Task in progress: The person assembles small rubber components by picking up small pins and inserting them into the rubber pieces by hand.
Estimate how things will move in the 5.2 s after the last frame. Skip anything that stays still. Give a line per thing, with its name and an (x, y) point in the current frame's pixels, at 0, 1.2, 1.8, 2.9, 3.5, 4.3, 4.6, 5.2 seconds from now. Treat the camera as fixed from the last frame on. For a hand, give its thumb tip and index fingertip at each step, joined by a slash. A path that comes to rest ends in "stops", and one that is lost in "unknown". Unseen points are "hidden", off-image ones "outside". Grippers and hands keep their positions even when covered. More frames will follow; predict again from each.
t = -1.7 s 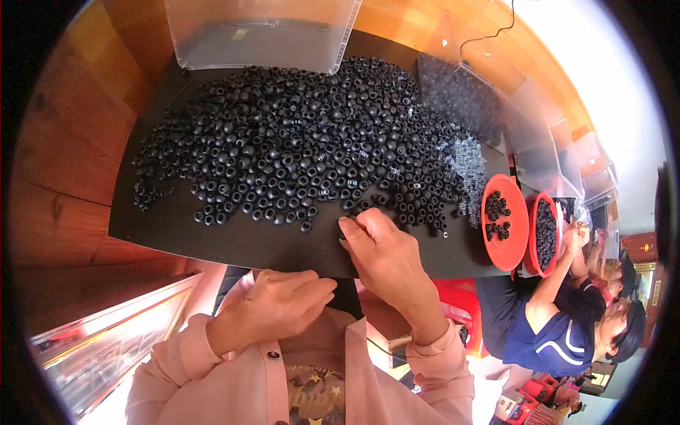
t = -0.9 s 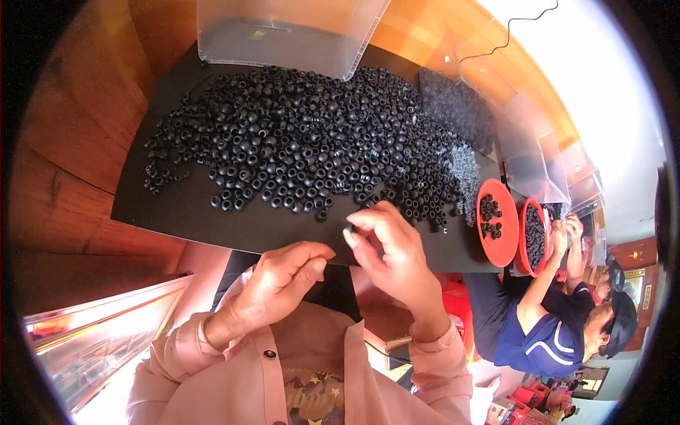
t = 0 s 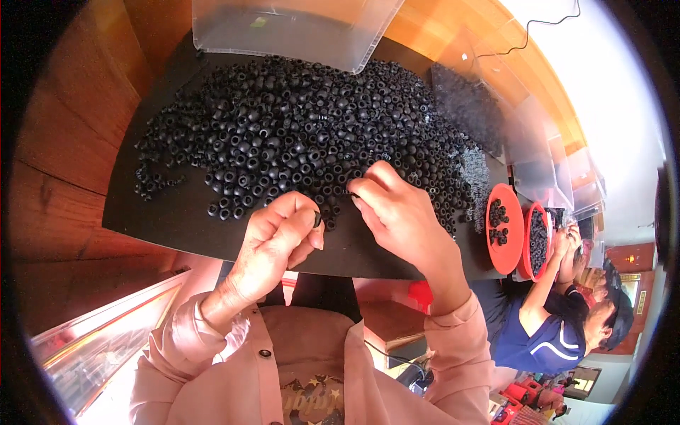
black round rubber cap: (317, 219) (316, 210) hidden (308, 209) (314, 215) (324, 227) (321, 234) (328, 241)
left hand: (306, 210)/(314, 224) (299, 198)/(315, 214) unknown
right hand: (362, 200)/(358, 191) (360, 195)/(361, 191) (333, 222)/(328, 205) (393, 205)/(391, 195) (354, 207)/(356, 202) (344, 232)/(342, 223) (343, 242)/(340, 235) (345, 244)/(340, 235)

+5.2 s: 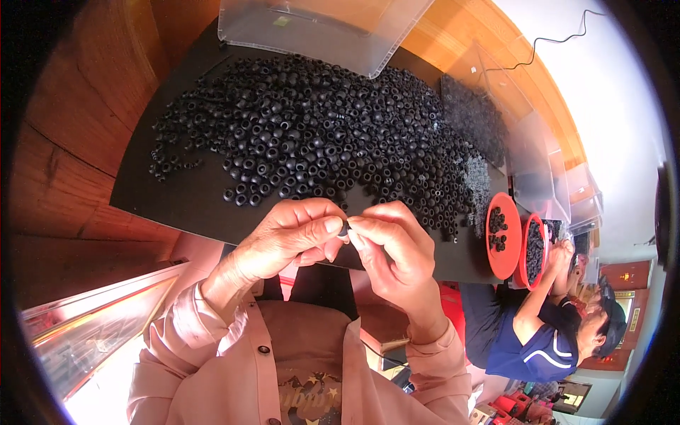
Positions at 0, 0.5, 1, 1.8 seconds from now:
right hand: (358, 231)/(355, 221) (346, 242)/(349, 231) (349, 241)/(356, 232) (344, 244)/(354, 231)

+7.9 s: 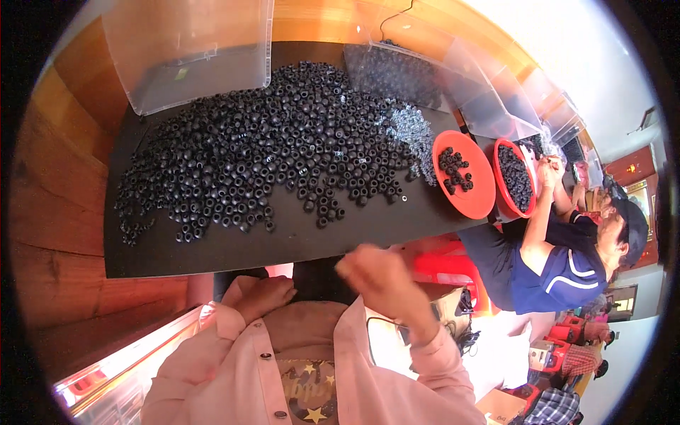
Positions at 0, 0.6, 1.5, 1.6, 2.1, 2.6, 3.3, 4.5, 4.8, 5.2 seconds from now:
black round rubber cap: hidden (345, 213) (311, 238) (307, 237) (298, 229) (290, 222) (275, 206) (278, 222) stops
small metal-tipped pin: hidden hidden hidden hidden hidden hidden (287, 198) (287, 208) (282, 211) (280, 215)
left hand: (294, 293)/(289, 291) (327, 304)/(310, 306) (299, 235)/(322, 236) (297, 233)/(317, 235) (287, 224)/(287, 240) (282, 213)/(289, 229) (259, 200)/(279, 211) (266, 217)/(280, 216) stops
right hand: (345, 270)/(346, 267) (349, 218)/(348, 206) (311, 249)/(304, 219) (312, 248)/(302, 219) (317, 178)/(313, 171) (318, 168)/(312, 161) (294, 195)/(291, 198) (292, 200)/(286, 202) (285, 212)/(285, 214) (284, 211)/(280, 211)

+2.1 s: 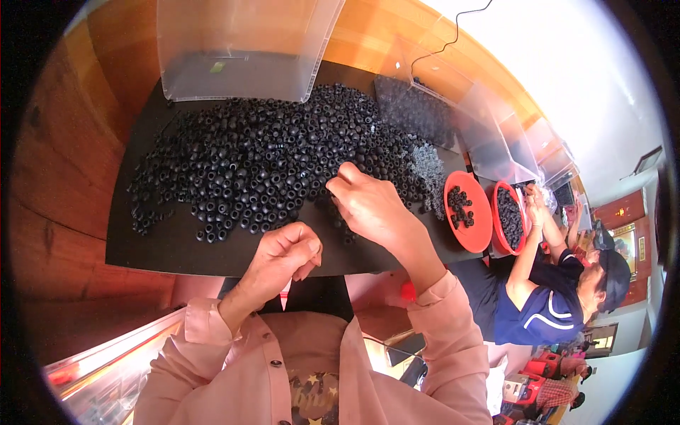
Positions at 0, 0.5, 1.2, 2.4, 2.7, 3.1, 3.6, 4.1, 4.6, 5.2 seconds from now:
black round rubber cap: (329, 246) (320, 238) (309, 220) (310, 236) (310, 233) (310, 233) (311, 233) (308, 233) (307, 232) (301, 238)
small metal-tipped pin: hidden hidden (323, 215) (322, 224) (316, 226) (315, 230) (317, 232) (320, 235) (323, 237) (315, 234)
left hand: (316, 239)/(314, 254) (313, 228)/(318, 244) (294, 212)/(311, 226) (299, 229)/(311, 230) (299, 229)/(312, 232) (297, 228)/(312, 231) (300, 226)/(311, 228) (297, 226)/(305, 223) (301, 234)/(307, 217) (290, 226)/(303, 225)
right hand: (344, 198)/(342, 191) (345, 188)/(342, 181) (331, 213)/(326, 214) (329, 217)/(321, 218) (321, 227)/(318, 229) (320, 226)/(314, 226) (316, 227)/(314, 226) (314, 235)/(319, 232) (323, 237)/(328, 233) (321, 226)/(321, 232)

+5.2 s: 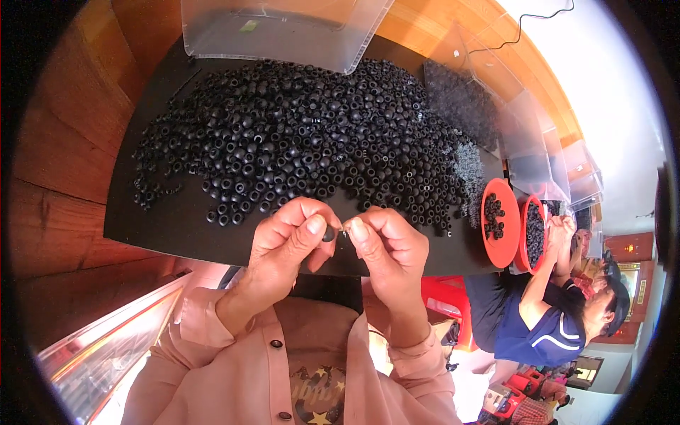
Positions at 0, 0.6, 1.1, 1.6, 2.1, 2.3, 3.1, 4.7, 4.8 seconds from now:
black round rubber cap: (328, 234) (329, 242) (333, 234) (349, 211) (351, 214) (349, 224) (342, 219) (347, 230) (347, 230)
small metal-tipped pin: (345, 232) (341, 219) (348, 229) (352, 227) (355, 226) (357, 226) (367, 224) hidden hidden
left hand: (317, 219)/(331, 218) (322, 216)/(344, 207) (326, 210)/(341, 212) (336, 191)/(353, 194) (343, 212)/(352, 203) (342, 214)/(343, 211) (334, 215)/(351, 199) (342, 209)/(357, 204) (338, 205)/(351, 200)
right hand: (354, 224)/(351, 229) (344, 226)/(345, 231) (350, 225)/(353, 225) (336, 231)/(342, 225) (361, 217)/(359, 222) (365, 214)/(359, 220) (377, 210)/(368, 215) (354, 223)/(358, 221) (354, 226)/(357, 221)

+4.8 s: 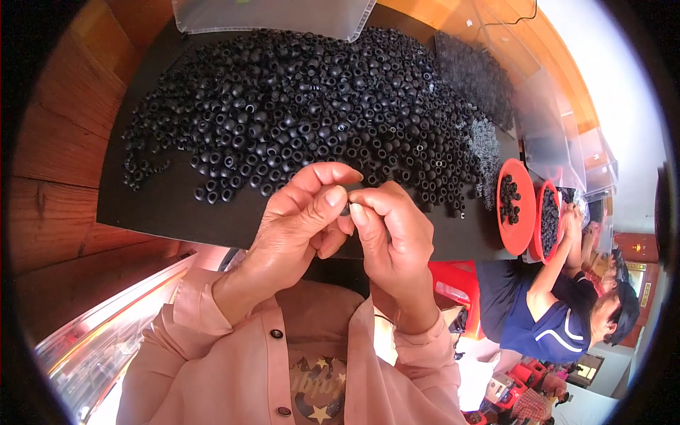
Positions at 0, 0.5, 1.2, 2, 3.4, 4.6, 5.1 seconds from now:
black round rubber cap: (345, 208) (353, 206) (344, 204) hidden (338, 206) (361, 237) (355, 232)
left hand: (335, 181)/(351, 174) (338, 189)/(342, 194) (331, 190)/(347, 183) (348, 189)/(354, 191) (325, 189)/(335, 179) (354, 224)/(366, 241) (347, 225)/(353, 238)
right hand: (353, 204)/(356, 199) (368, 196)/(365, 199) (378, 196)/(372, 202) (359, 213)/(364, 211) (344, 209)/(340, 180) (359, 241)/(359, 217) (363, 157)/(365, 138)

